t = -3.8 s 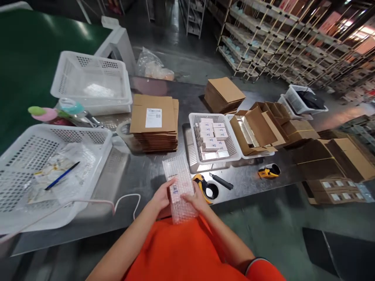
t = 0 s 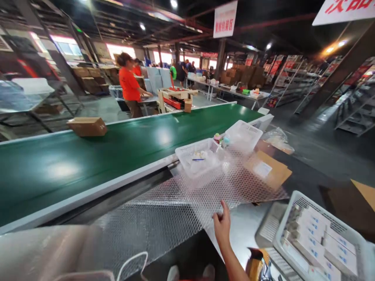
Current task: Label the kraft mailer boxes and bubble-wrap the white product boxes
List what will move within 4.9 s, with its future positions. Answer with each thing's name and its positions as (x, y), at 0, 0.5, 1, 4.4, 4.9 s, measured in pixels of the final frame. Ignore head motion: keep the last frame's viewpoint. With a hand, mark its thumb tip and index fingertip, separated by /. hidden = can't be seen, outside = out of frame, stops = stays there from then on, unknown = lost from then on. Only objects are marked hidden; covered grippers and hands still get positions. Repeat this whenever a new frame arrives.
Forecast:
long bubble wrap sheet: (196, 205) (204, 217) (219, 209) (217, 214) (204, 198)
long white product box: hidden hidden hidden outside (232, 196)
right hand: (213, 213)/(218, 200) (213, 233)/(214, 221) (250, 232)/(250, 223) outside (235, 205)/(239, 206)

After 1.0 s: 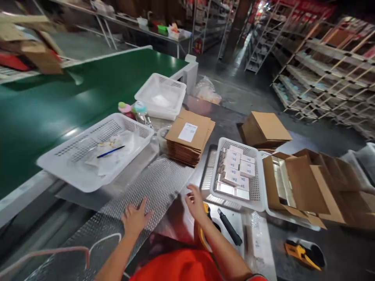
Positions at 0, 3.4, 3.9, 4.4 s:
long bubble wrap sheet: (144, 201) (144, 207) (102, 213) (102, 213)
long white product box: hidden (311, 195) (165, 172) (158, 176)
left hand: (148, 210)/(141, 200) (151, 213)/(146, 204) (151, 188)/(150, 187) (148, 192)/(148, 190)
right hand: (187, 197)/(186, 188) (311, 196)/(320, 196) (170, 179)/(175, 176) (156, 187)/(161, 181)

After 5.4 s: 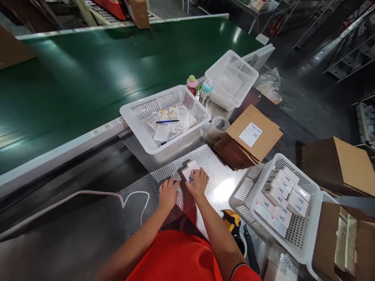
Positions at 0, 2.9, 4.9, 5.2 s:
small white product box: (189, 173) (192, 167) (206, 173) (200, 178)
long white product box: (195, 169) (196, 166) (205, 169) (198, 172)
left hand: (176, 191)/(179, 182) (195, 173)/(195, 179) (207, 179)/(205, 181) (193, 184)/(193, 186)
right hand: (188, 180)/(193, 173) (200, 177)/(203, 169) (210, 180)/(213, 172) (200, 186)/(206, 177)

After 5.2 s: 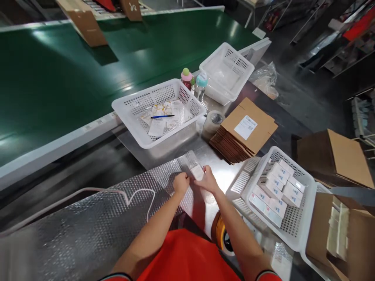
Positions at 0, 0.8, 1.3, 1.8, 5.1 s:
long bubble wrap sheet: (154, 194) (143, 199) stops
small white product box: (196, 171) (187, 177) (187, 177) (187, 177) hidden
long white product box: (195, 165) (193, 173) (193, 173) (193, 173) hidden
black utility knife: (248, 239) (248, 239) (246, 233) (260, 240) (223, 182)
left hand: (190, 177)/(190, 179) (180, 199)/(182, 183) (180, 195)/(177, 183) (170, 192)/(169, 178) unknown
right hand: (197, 178)/(202, 170) (184, 181)/(189, 170) (250, 231)/(252, 223) (257, 249)/(258, 244) (190, 181)/(195, 171)

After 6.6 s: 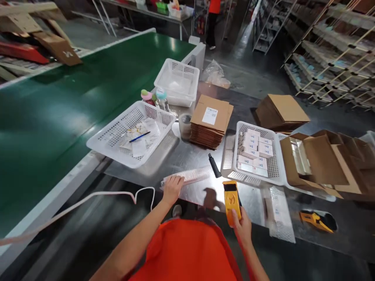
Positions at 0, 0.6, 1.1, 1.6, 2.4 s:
bubble-wrapped pair of white boxes: (186, 177) (178, 187) (188, 177) (189, 179) hidden
yellow tape dispenser: hidden (189, 187) (189, 214) (189, 201) (245, 204)
left hand: (181, 183)/(184, 179) (179, 180)/(180, 176) (184, 182)/(177, 177) (181, 188)/(186, 176) unknown

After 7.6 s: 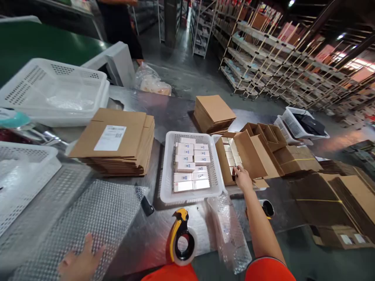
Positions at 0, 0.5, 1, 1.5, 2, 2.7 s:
long white product box: (237, 171) (237, 170) (149, 192) (91, 221) stops
right hand: (238, 176)/(233, 167) (237, 174)/(234, 169) (149, 193)/(157, 180) (94, 233)/(97, 230) (85, 247)/(90, 235) (188, 168)/(189, 162)

